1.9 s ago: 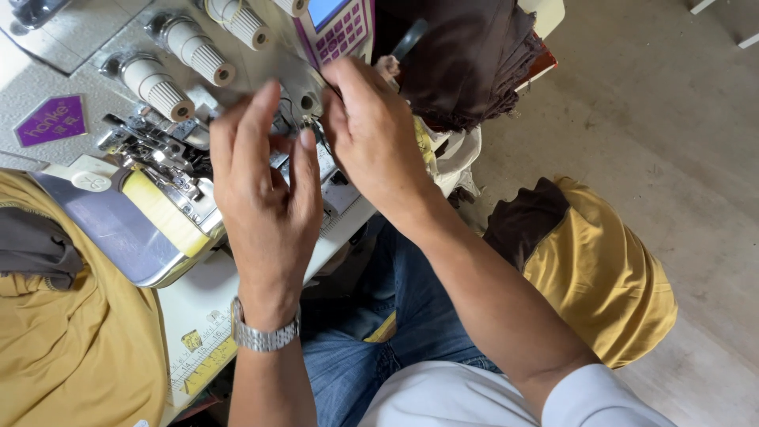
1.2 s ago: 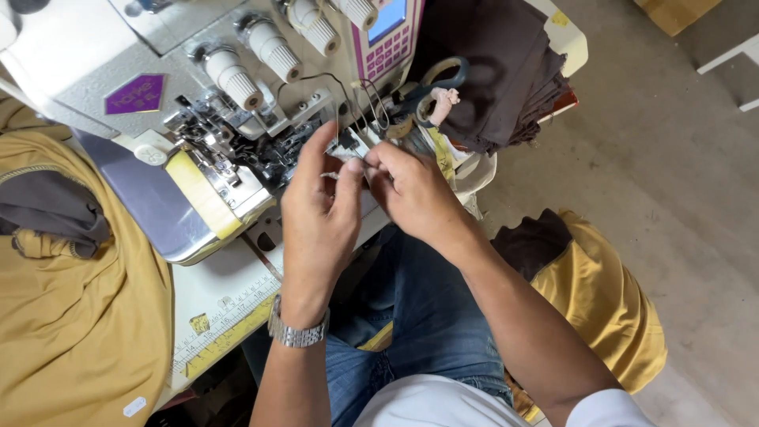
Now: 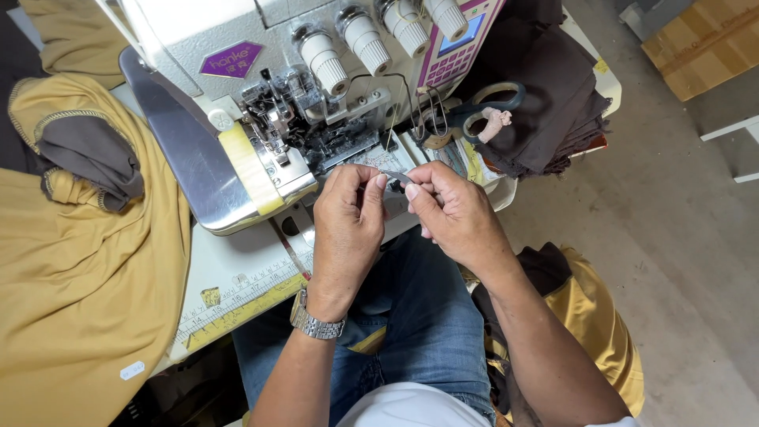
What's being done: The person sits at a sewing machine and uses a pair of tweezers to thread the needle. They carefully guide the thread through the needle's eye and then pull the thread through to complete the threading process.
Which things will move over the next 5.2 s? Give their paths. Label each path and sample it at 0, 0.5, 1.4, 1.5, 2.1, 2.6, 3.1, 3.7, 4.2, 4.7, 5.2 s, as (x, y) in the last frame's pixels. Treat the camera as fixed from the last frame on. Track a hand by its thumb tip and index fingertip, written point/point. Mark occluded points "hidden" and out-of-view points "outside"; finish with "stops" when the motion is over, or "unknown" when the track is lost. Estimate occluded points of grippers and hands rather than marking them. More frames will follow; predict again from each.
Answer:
metal tweezers: (403, 179) (418, 117) (418, 111) (417, 108) (406, 103) (402, 104) (402, 107) (405, 108) (402, 112) stops
left hand: (379, 171)/(381, 186) (341, 215)/(348, 224) (362, 212)/(368, 194) (342, 222)/(350, 206) (293, 230)/(299, 222) stops
right hand: (414, 185)/(405, 185) (424, 129)/(416, 126) (416, 126)/(410, 122) (416, 121)/(410, 120) (411, 108)/(410, 114) (406, 108)/(406, 110) (406, 112)/(407, 113) (408, 115)/(408, 113) (406, 117)/(407, 116) stops

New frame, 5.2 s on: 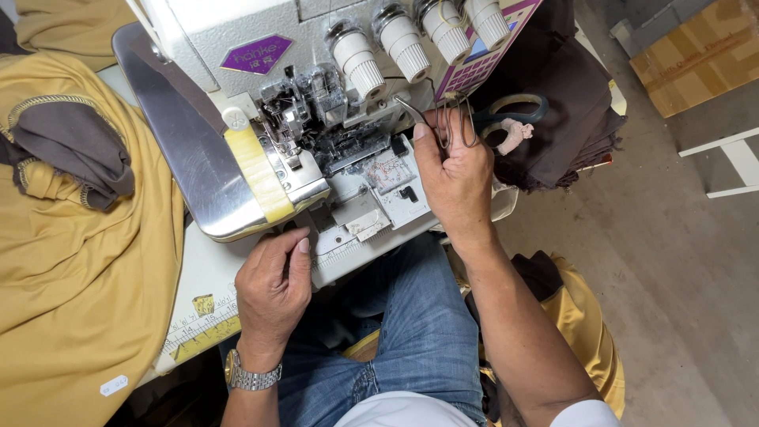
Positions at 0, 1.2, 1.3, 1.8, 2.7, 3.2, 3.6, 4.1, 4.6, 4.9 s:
metal tweezers: (420, 116) (423, 113) (422, 114) (420, 115) (420, 131) (399, 149) (395, 198) (380, 263) (371, 247) (369, 249)
thin pale thread: hidden hidden hidden hidden hidden (382, 130) (382, 154) (374, 178) (362, 178) (364, 179)
left hand: (301, 238)/(307, 228) (304, 238)/(312, 228) (304, 238)/(312, 227) (304, 237)/(310, 227) (304, 238)/(312, 228) (303, 237)/(311, 227) (314, 239)/(320, 226) (364, 259)/(370, 250) (342, 238)/(348, 240) (347, 241)/(351, 246)
right hand: (421, 120)/(420, 122) (425, 119)/(422, 117) (424, 120)/(421, 122) (423, 123)/(423, 122) (421, 139)/(420, 139) (408, 159)/(403, 163) (409, 210)/(402, 212) (384, 271)/(379, 271) (394, 252)/(380, 238) (391, 249)/(382, 244)

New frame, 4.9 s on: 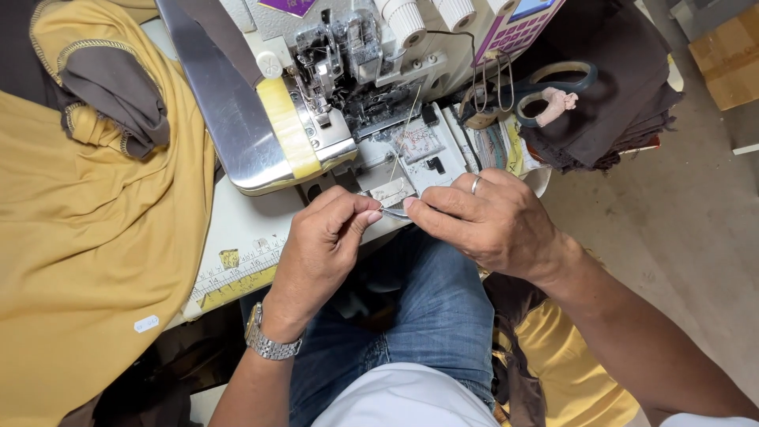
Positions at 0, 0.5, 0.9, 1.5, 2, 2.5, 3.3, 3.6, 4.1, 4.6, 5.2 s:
metal tweezers: (401, 213) (415, 152) (425, 113) (419, 179) (413, 189) (400, 191) (412, 138) (408, 168) (408, 182) (405, 183) (402, 188)
thin pale thread: (401, 142) (420, 111) (422, 95) (404, 146) (399, 144) (403, 146) (393, 148) (390, 149) (399, 155) stops
left hand: (378, 205)/(382, 211) (354, 191)/(362, 190) (330, 194)/(333, 194) (380, 189)/(377, 165) (368, 180)/(375, 186) (370, 179)/(379, 188) (347, 194)/(344, 182) (374, 193)/(363, 167) (379, 185)/(385, 184) (374, 185)/(380, 198) (377, 188)/(383, 201)
right hand: (424, 215)/(414, 210) (439, 169)/(428, 172) (447, 118)/(440, 123) (438, 180)/(436, 178) (430, 187)/(423, 185) (417, 190)/(408, 187) (419, 132)/(420, 136) (424, 163)/(415, 165) (422, 178)/(417, 172) (417, 177)/(412, 177) (417, 183)/(409, 178)

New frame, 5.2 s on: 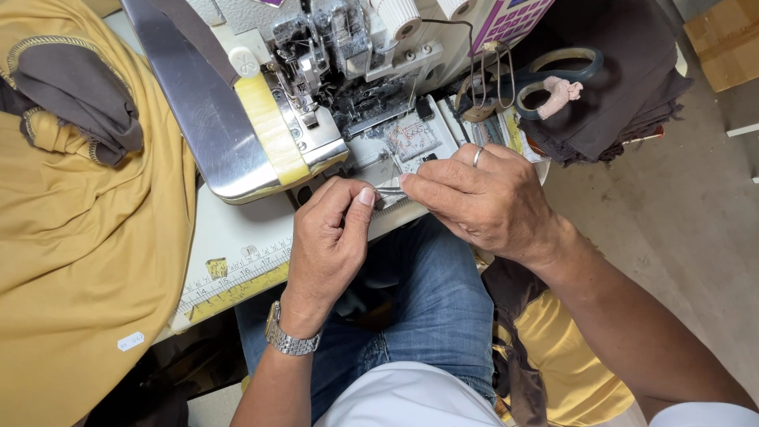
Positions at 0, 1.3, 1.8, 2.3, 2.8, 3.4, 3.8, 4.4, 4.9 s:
metal tweezers: (395, 190) (404, 106) (415, 112) (416, 110) (400, 107) (390, 114) (385, 116) (383, 117) (379, 121)
thin pale thread: (391, 157) (389, 110) (386, 112) (383, 109) (383, 110) (380, 110) stops
left hand: (368, 191)/(376, 204) (327, 195)/(330, 191) (329, 197)/(332, 191) (323, 188)/(333, 189) stops
right hand: (412, 184)/(403, 179) (435, 81)/(433, 110) (421, 114)/(420, 100) (423, 119)/(418, 108) (413, 113)/(406, 110) (404, 116)/(396, 110) (401, 118)/(398, 121) (399, 118)/(396, 122) (392, 120)/(391, 124)

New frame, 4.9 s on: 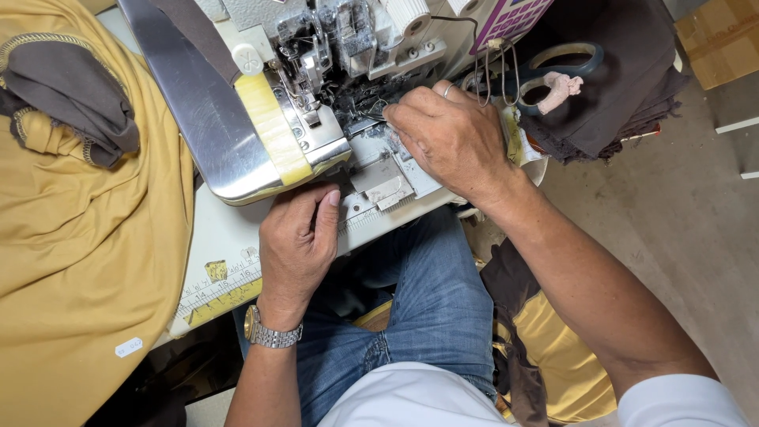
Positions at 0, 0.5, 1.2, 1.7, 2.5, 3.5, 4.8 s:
metal tweezers: (381, 120) (383, 118) (383, 117) (379, 118) (381, 122) (398, 187) (388, 181)
thin pale thread: (376, 109) (377, 108) (377, 108) (372, 109) (371, 109) (364, 156) (371, 154)
left hand: (329, 189)/(336, 188) (333, 196)/(336, 190) (332, 196)/(337, 191) (332, 197)/(335, 191) (332, 198)/(335, 190) (354, 198)/(352, 176) (339, 178)/(355, 175)
right hand: (395, 119)/(393, 122) (402, 112)/(394, 115) (405, 109)/(397, 120) (394, 120)/(386, 111) (395, 116)/(391, 110) (420, 191)/(406, 188) (407, 180)/(399, 182)

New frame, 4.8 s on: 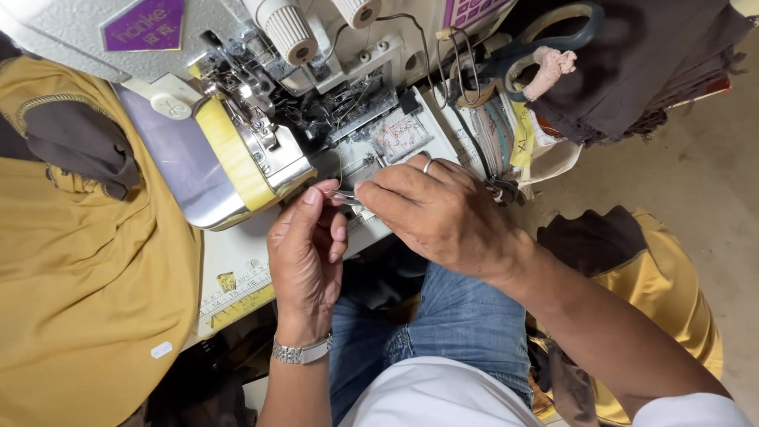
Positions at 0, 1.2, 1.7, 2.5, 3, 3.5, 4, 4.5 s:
metal tweezers: (349, 197) (361, 119) (360, 122) (365, 120) (356, 116) (352, 119) stops
thin pale thread: (338, 166) (340, 119) (339, 120) (342, 118) (338, 121) (335, 122) stops
left hand: (314, 192)/(334, 185) (311, 203)/(313, 193) stops
right hand: (370, 194)/(360, 196) (389, 110)/(388, 129) (387, 112)/(379, 123) (399, 112)/(396, 127) (379, 109)/(388, 120) (372, 111)/(372, 116) (373, 109)/(368, 124) (374, 108)/(371, 124)

